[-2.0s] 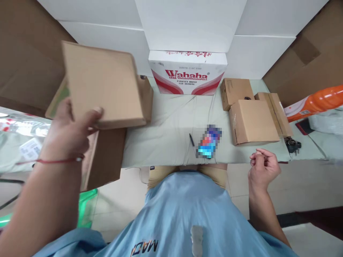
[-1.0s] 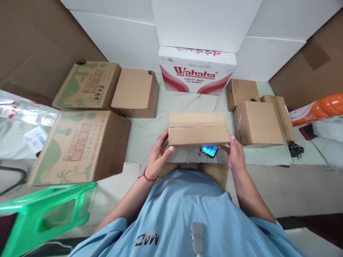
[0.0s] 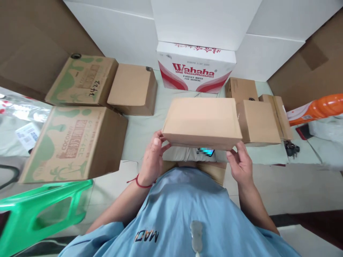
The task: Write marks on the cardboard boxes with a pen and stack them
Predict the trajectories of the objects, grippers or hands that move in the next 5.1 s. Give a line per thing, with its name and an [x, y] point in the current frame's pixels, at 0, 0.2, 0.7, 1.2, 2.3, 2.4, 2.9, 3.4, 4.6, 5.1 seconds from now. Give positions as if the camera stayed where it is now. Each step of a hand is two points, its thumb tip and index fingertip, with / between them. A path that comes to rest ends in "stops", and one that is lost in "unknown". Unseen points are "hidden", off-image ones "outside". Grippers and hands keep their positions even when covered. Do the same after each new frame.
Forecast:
plain brown cardboard box: [202, 124] [193, 127] [193, 131] [192, 133] [189, 138] [192, 133] [216, 129] [186, 125] [165, 134] [181, 131]
pen with black grip: [194, 136] [194, 136] [194, 136] [194, 136] [194, 136] [194, 136] [194, 136] [194, 136] [194, 136] [204, 136]
left hand: [160, 138]/[170, 133] [162, 134]/[164, 136] [149, 133]/[162, 141] [152, 150]/[154, 128] [158, 145]/[161, 122] [157, 136]/[162, 122] [160, 152]/[179, 136] [161, 152]/[145, 137] [166, 167]/[157, 139] [185, 156]/[182, 142]
right hand: [226, 153]/[230, 138] [217, 160]/[223, 144] [214, 155]/[216, 142] [226, 148]/[226, 132] [224, 162]/[229, 140] [230, 156]/[230, 133] [244, 142]/[239, 146] [218, 164]/[220, 148] [201, 138]/[201, 136] [202, 133]/[204, 132]

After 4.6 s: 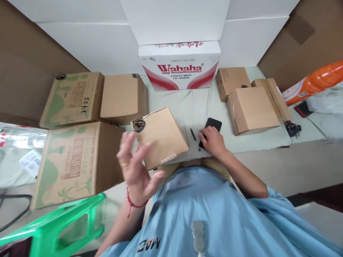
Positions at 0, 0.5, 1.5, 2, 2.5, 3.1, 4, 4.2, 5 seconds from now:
plain brown cardboard box: [161, 137] [178, 132] [188, 133] [188, 132] [188, 132] [187, 129] [187, 129] [187, 129] [190, 129]
pen with black grip: [193, 134] [203, 132] [188, 108] [190, 110] [191, 108] [219, 105] [228, 130] stops
left hand: [168, 169]/[154, 143] [186, 155]/[180, 142] [182, 155]/[182, 141] [182, 156]/[183, 142] [181, 151]/[181, 141] [180, 149]/[181, 140] [179, 151]/[180, 141] [180, 151]/[181, 142] [189, 156]/[180, 140]
right hand: [201, 134]/[200, 133] [201, 129]/[202, 128] [174, 112]/[175, 116] [178, 113]/[177, 117] [175, 107]/[173, 109] [204, 101]/[201, 95] [204, 135]/[216, 124] [203, 135]/[214, 123] unknown

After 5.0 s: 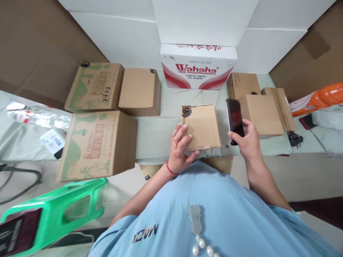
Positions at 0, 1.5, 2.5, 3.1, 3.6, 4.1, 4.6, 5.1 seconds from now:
plain brown cardboard box: [200, 128] [177, 127] [189, 144] [278, 100] [273, 106] stops
green-printed coconut cardboard box: [98, 144] [98, 144] [98, 144] [98, 144] [98, 144] [113, 141] [129, 142] [174, 147]
black smartphone: hidden [235, 115] [212, 132] stops
left hand: [198, 152]/[192, 137] [166, 152]/[158, 142] [165, 158]/[165, 140] [171, 147]/[173, 141] [138, 140]/[137, 140] [89, 159]/[79, 171] [119, 160]/[131, 154] [154, 170]/[137, 143]

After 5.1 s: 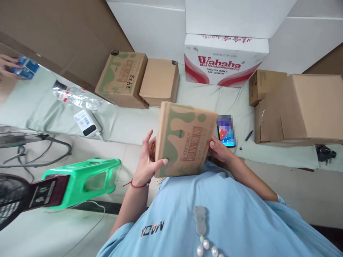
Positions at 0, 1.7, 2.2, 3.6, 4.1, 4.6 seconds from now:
green-printed coconut cardboard box: [185, 140] [197, 134] [202, 115] [196, 135] [201, 127] [185, 123]
left hand: [165, 159]/[152, 131] [168, 151]/[173, 128] [186, 151]/[184, 128] [159, 136]/[166, 133] [163, 141]/[169, 127] [176, 143]/[163, 130]
right hand: [209, 142]/[197, 135] [220, 146]/[219, 123] [224, 135]/[225, 114] [220, 147]/[214, 129] [226, 141]/[220, 127] [215, 150]/[220, 126]

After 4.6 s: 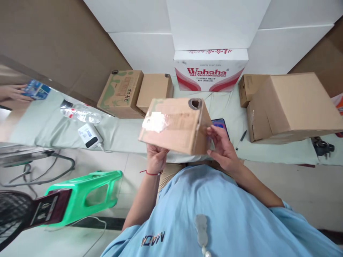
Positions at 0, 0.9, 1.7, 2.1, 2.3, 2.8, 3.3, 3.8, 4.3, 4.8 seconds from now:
green-printed coconut cardboard box: [176, 126] hidden [163, 130] [161, 130] stops
pen with black grip: [243, 136] [243, 136] [252, 128] [223, 115] [211, 115] [203, 110] [202, 111] [207, 111] [204, 110] [208, 109]
right hand: [207, 150]/[209, 127] [237, 140]/[240, 137] [246, 131]/[248, 129] [215, 119]/[211, 118] [197, 123]/[199, 118] [192, 119]/[194, 121] [191, 122]/[192, 123] [197, 125]/[198, 127] [191, 120]/[194, 121] [196, 119]/[199, 120]

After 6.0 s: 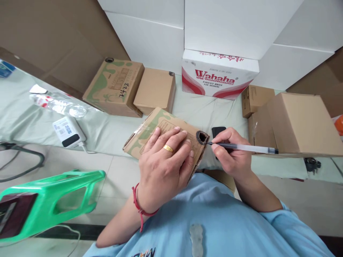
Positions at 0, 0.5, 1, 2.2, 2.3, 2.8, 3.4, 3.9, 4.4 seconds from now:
green-printed coconut cardboard box: [166, 143] [165, 143] [167, 141] [203, 143] [193, 141] [213, 108] [212, 102] [212, 104] [210, 127]
pen with black grip: [243, 147] [249, 147] [235, 155] hidden hidden hidden hidden hidden hidden
black smartphone: [220, 139] [220, 139] [220, 139] [237, 149] [237, 148] [258, 137] hidden hidden [256, 170]
left hand: [190, 152]/[192, 149] [190, 152]/[192, 149] [191, 154]/[193, 148] [201, 171]/[211, 166] [197, 172]/[206, 169] [215, 137]/[216, 128] [218, 127]/[219, 121] [218, 129]/[217, 126] [209, 163]/[199, 146]
right hand: [212, 144]/[213, 146] [219, 142]/[220, 144] [244, 152]/[237, 147] [217, 150]/[228, 141] [217, 148]/[226, 139] [231, 134]/[234, 124] [225, 158]/[258, 141] [221, 163]/[257, 148] [222, 158]/[238, 146]

